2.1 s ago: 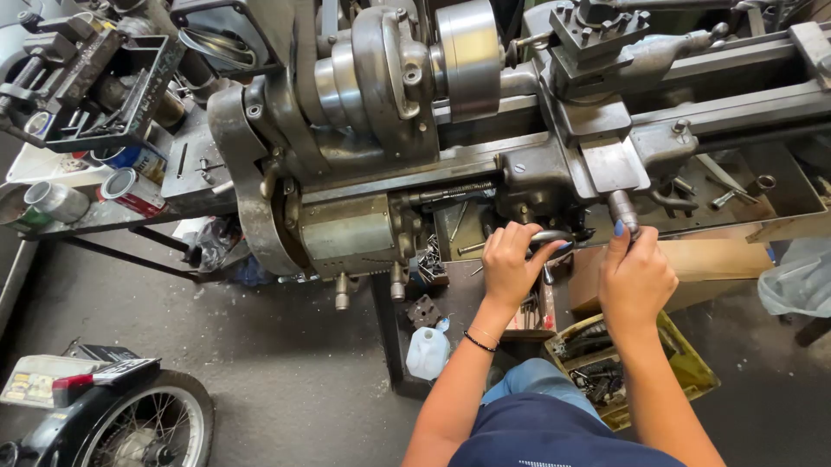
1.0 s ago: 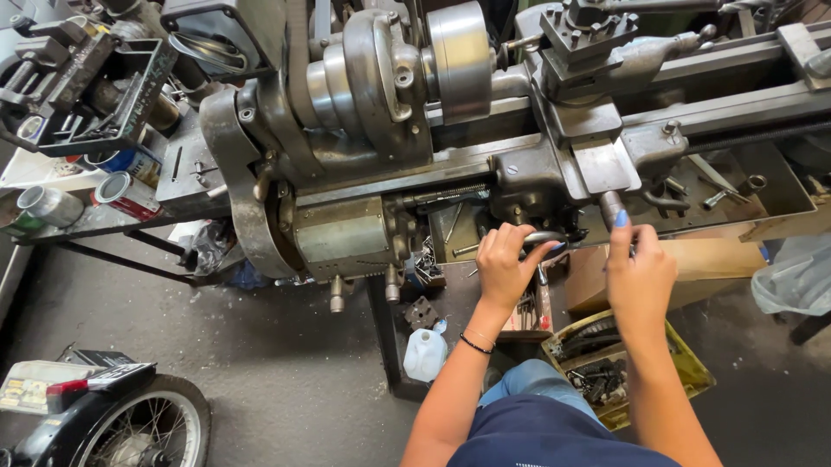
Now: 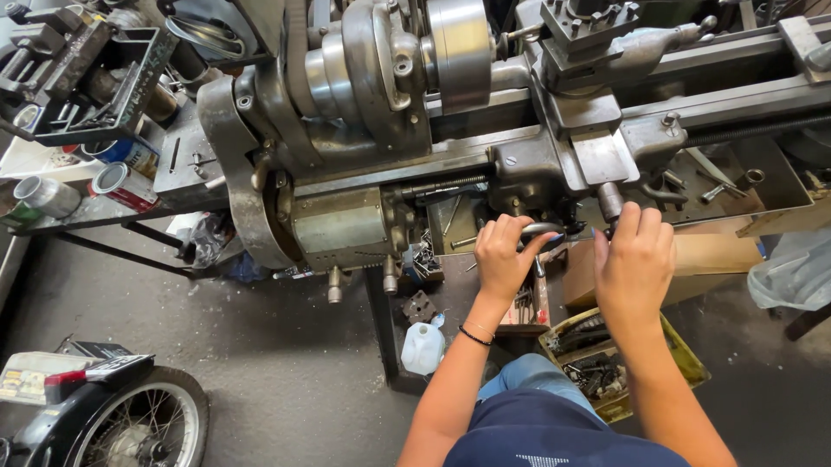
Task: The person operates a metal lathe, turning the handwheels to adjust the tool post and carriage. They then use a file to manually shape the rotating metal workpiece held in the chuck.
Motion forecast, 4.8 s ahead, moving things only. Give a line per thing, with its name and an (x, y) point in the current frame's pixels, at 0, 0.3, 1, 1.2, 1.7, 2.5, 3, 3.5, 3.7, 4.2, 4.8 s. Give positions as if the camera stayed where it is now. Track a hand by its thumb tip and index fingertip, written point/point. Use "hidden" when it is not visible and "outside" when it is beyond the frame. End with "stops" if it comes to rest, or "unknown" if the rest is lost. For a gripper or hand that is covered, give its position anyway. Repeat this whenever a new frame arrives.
right hand: (597, 233)/(626, 221) (597, 233)/(626, 223) (600, 237)/(628, 216) (600, 237)/(629, 215) (600, 238)/(629, 215) (601, 238)/(629, 216) (601, 238)/(629, 216) (581, 243)/(626, 242) (592, 223)/(605, 265) (609, 236)/(621, 241) (626, 245)/(631, 228)

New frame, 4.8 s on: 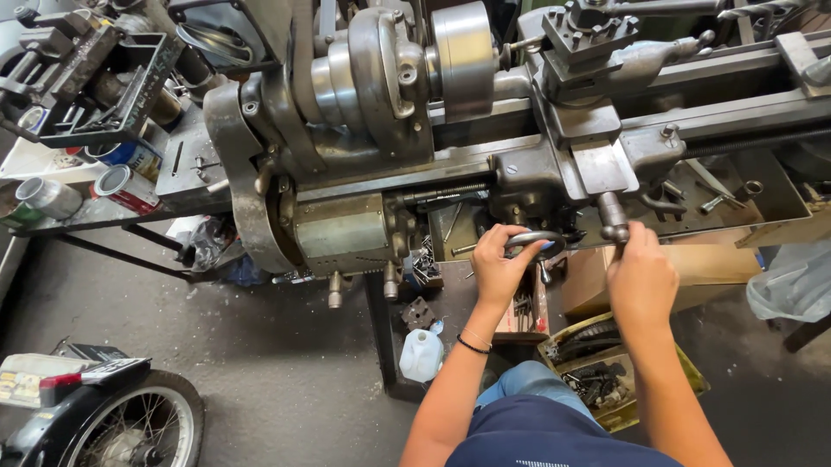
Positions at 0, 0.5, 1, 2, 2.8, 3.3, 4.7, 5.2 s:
left hand: (543, 239)/(527, 237) (550, 242)/(530, 233) (557, 241)/(534, 232) stops
right hand: (626, 254)/(631, 237) (628, 250)/(623, 209) (618, 239)/(590, 225) (603, 235)/(597, 229) (597, 241)/(633, 212) (604, 241)/(627, 211) (605, 241)/(619, 216) (606, 243)/(619, 217)

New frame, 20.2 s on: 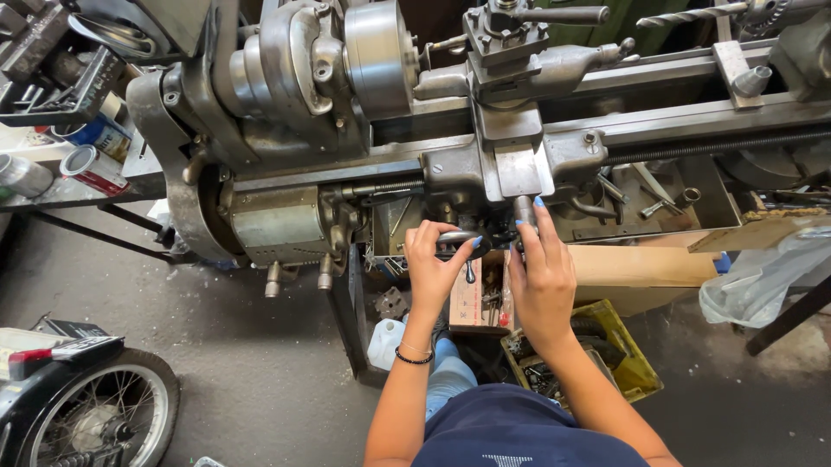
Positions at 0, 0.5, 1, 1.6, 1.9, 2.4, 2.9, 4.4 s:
right hand: (517, 246)/(519, 225) (517, 246)/(519, 226) (518, 246)/(520, 226) (517, 246)/(519, 226) (518, 246)/(520, 226) (506, 244)/(531, 217) (500, 245)/(541, 220) (539, 255)/(558, 237)

